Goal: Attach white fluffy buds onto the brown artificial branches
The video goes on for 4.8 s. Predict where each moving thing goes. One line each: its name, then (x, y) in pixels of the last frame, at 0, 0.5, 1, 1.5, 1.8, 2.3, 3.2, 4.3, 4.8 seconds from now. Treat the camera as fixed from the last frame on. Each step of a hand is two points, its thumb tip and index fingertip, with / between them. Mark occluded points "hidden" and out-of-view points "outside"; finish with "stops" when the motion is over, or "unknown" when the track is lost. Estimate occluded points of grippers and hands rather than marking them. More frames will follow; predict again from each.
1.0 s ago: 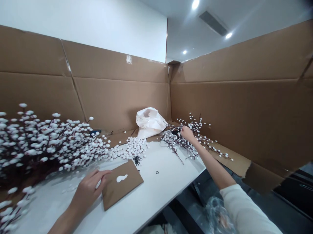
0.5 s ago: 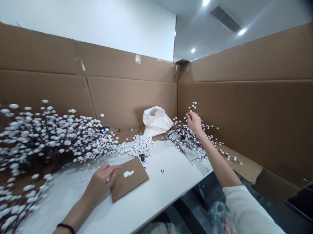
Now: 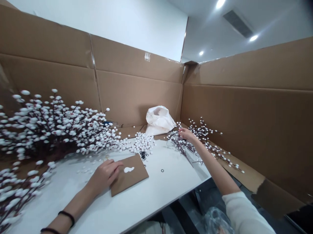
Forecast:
brown branch with white buds: (180, 135) (175, 134) (181, 135) (161, 149) (134, 159) (129, 161) (128, 169) (133, 157) (138, 154)
brown branch with sparse white buds: hidden (181, 153) (192, 168) stops
left hand: (119, 167)/(123, 166) (119, 168)/(123, 168) (159, 172)/(158, 167) (150, 137)/(154, 137) (121, 147)/(119, 147) (105, 160)/(102, 162) (105, 166)/(105, 168) (108, 161)/(108, 161) (110, 167)/(116, 155)
right hand: (177, 134)/(178, 133) (171, 136)/(172, 133) (181, 131)/(184, 127) (160, 143)/(162, 135) (131, 157)/(129, 148) (135, 163)/(135, 163) (132, 168)/(133, 169) (140, 152)/(141, 154) (143, 150)/(146, 153)

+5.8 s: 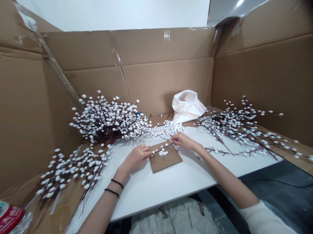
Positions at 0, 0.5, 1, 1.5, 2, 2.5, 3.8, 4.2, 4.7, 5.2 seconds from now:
brown branch with white buds: (170, 144) (175, 137) (177, 138) (178, 137) (185, 131) (187, 126) (158, 126) (159, 126) (158, 131) (157, 132)
left hand: (150, 155)/(154, 155) (150, 150)/(155, 143) (152, 152)/(155, 151) (151, 151)/(156, 150) (145, 146)/(149, 143) (151, 139)/(153, 138) (153, 134)/(153, 132) stops
right hand: (173, 141)/(175, 145) (178, 133)/(179, 136) (181, 134)/(182, 137) (182, 132)/(182, 135) (190, 125)/(191, 129) (192, 121)/(194, 126) (162, 130)/(163, 135) (162, 131)/(163, 137) (161, 134)/(163, 138) (160, 135)/(162, 138)

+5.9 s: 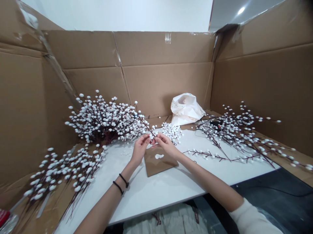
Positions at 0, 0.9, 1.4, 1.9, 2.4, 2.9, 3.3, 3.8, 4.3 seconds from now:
brown branch with white buds: (154, 135) (154, 135) (159, 132) (177, 119) (163, 128) (156, 138) (159, 144) (160, 143) (164, 135)
left hand: (150, 138)/(150, 136) (152, 140)/(151, 137) (150, 138)/(152, 133) (164, 140)/(165, 140) (155, 133)/(155, 132) (151, 137)/(152, 136) (158, 142)/(159, 141) (159, 141)/(160, 140) (145, 135)/(149, 145)
right hand: (156, 138)/(158, 142) (156, 139)/(157, 143) (161, 133)/(162, 138) (177, 121)/(177, 126) (164, 130)/(166, 135) (157, 138)/(161, 140) (159, 137)/(157, 137) (157, 140)/(153, 140) (162, 133)/(161, 135)

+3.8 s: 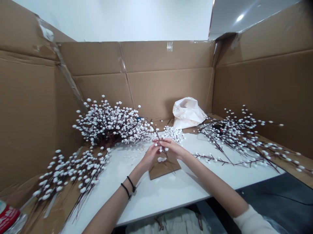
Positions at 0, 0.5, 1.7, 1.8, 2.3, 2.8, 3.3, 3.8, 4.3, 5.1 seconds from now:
brown branch with white buds: (163, 146) (167, 138) (167, 138) (167, 138) (167, 138) (166, 139) (166, 139) (165, 139) (165, 139) (163, 140)
white fluffy bud: (149, 143) (149, 145) (157, 139) (157, 140) (157, 140) stops
left hand: (162, 144)/(163, 143) (148, 137)/(152, 147) (157, 141)/(157, 139) (158, 141)/(156, 139) (158, 141)/(156, 140) (157, 142)/(155, 141) (158, 143)/(156, 141) (158, 143)/(156, 142) (156, 142)/(157, 141) (154, 140)/(157, 141)
right hand: (160, 143)/(156, 142) (165, 136)/(164, 138) (163, 138)/(163, 139) (163, 137)/(163, 139) (162, 138)/(162, 139) (162, 139)/(159, 139) (162, 139)/(160, 139) (161, 140)/(160, 142) (161, 139)/(160, 142) (159, 140)/(159, 144)

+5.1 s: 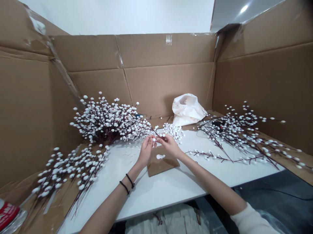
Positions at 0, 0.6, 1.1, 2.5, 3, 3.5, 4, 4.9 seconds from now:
brown branch with white buds: (161, 138) (163, 141) (170, 147) (173, 153) (174, 155) stops
left hand: (152, 138)/(155, 139) (153, 137)/(156, 140) (160, 141)/(163, 142) (156, 139)/(154, 138) (155, 141)/(154, 139) (156, 141)/(154, 141) (157, 144)/(153, 143) (157, 144)/(154, 144)
right hand: (157, 138)/(157, 142) (166, 128)/(160, 136) (163, 132)/(155, 138) (162, 137)/(162, 140) (158, 141)/(156, 142) (158, 142)/(156, 143) (158, 142)/(156, 143) (156, 143)/(157, 145)

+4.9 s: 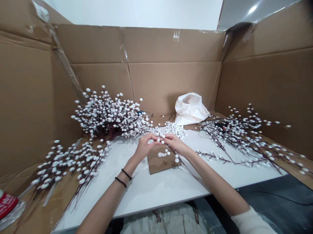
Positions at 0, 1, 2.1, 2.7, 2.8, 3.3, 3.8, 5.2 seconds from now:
brown branch with white buds: (176, 154) (180, 144) (176, 152) (181, 155) (183, 155) (174, 165) (177, 167) (178, 168)
white fluffy bud: hidden hidden (161, 134) (158, 138) (154, 135) (157, 133) stops
left hand: (160, 142)/(157, 142) (154, 137)/(157, 135) (160, 134)/(161, 135) (160, 134)/(162, 140) (154, 131)/(157, 137) (157, 132)/(159, 130) (157, 133)/(159, 131) (158, 134)/(160, 133)
right hand: (160, 141)/(160, 143) (176, 124)/(175, 127) (164, 133)/(164, 139) (168, 131)/(166, 136) (168, 132)/(167, 137) (162, 136)/(161, 142) (162, 137)/(162, 144) (162, 138)/(163, 145)

